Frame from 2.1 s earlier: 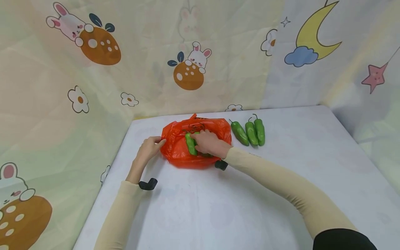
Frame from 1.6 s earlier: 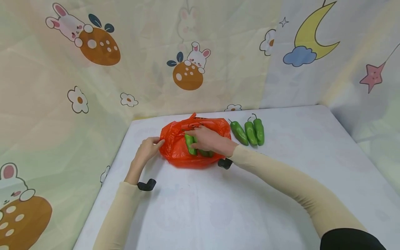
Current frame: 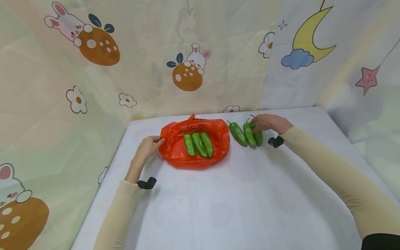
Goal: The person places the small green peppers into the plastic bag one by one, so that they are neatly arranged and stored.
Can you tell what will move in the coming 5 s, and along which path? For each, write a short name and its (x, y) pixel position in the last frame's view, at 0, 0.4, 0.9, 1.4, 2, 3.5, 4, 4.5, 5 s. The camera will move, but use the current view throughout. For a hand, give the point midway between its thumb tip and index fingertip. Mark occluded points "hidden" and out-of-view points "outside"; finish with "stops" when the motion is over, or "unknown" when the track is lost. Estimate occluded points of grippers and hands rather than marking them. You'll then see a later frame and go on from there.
small green pepper: (258, 133) (261, 134) (262, 134) (263, 133) (263, 130) (248, 119) (240, 119) (231, 117) (222, 116)
right hand: (255, 128) (260, 133) (261, 133) (262, 132) (261, 129) (244, 121) (235, 121) (226, 120) (216, 119)

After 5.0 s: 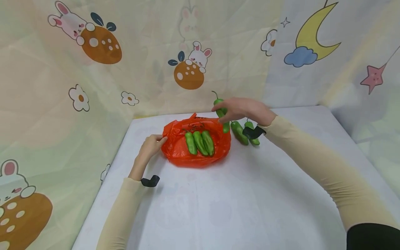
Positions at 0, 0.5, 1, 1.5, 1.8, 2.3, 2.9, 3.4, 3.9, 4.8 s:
small green pepper: (223, 115) (208, 123) (196, 132) (187, 139) (182, 140) (180, 141) (180, 142) stops
right hand: (217, 118) (202, 126) (189, 136) (181, 140) (178, 141) (178, 143) (179, 144) (179, 145) (178, 145) (195, 123)

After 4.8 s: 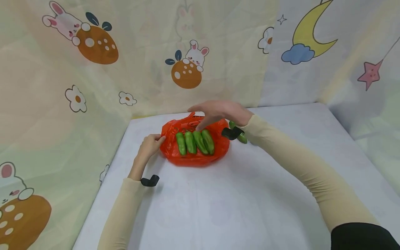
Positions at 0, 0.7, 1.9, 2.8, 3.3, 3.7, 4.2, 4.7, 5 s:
right hand: (193, 122) (219, 118) (247, 130) (249, 134) (250, 135) (250, 134) (251, 133) (249, 129) (248, 129)

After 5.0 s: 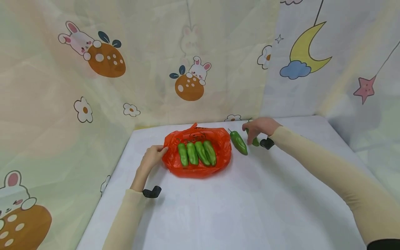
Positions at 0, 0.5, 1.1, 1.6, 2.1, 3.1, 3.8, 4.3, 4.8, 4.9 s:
small green pepper: (252, 136) (248, 132) (235, 126) (215, 126) (194, 136) (185, 150) stops
right hand: (249, 139) (243, 134) (230, 129) (209, 130) (187, 141) (182, 153) (181, 151) (186, 149) (188, 141) (190, 140)

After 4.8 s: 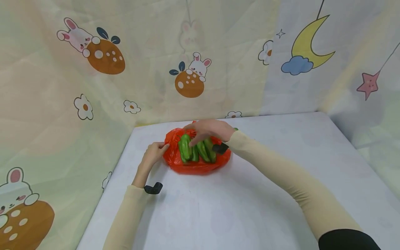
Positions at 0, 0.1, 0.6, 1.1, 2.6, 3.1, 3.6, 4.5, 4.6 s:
right hand: (188, 139) (190, 137) (204, 128) (228, 120) (238, 139) (240, 138) (241, 138) (238, 132) (237, 132)

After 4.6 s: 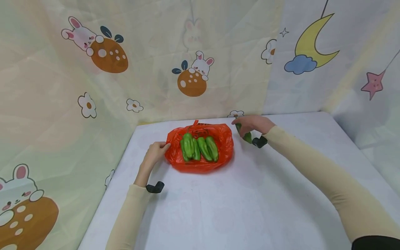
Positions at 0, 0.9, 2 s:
small green pepper: (244, 133) (231, 126) (194, 140)
right hand: (239, 131) (225, 125) (187, 142)

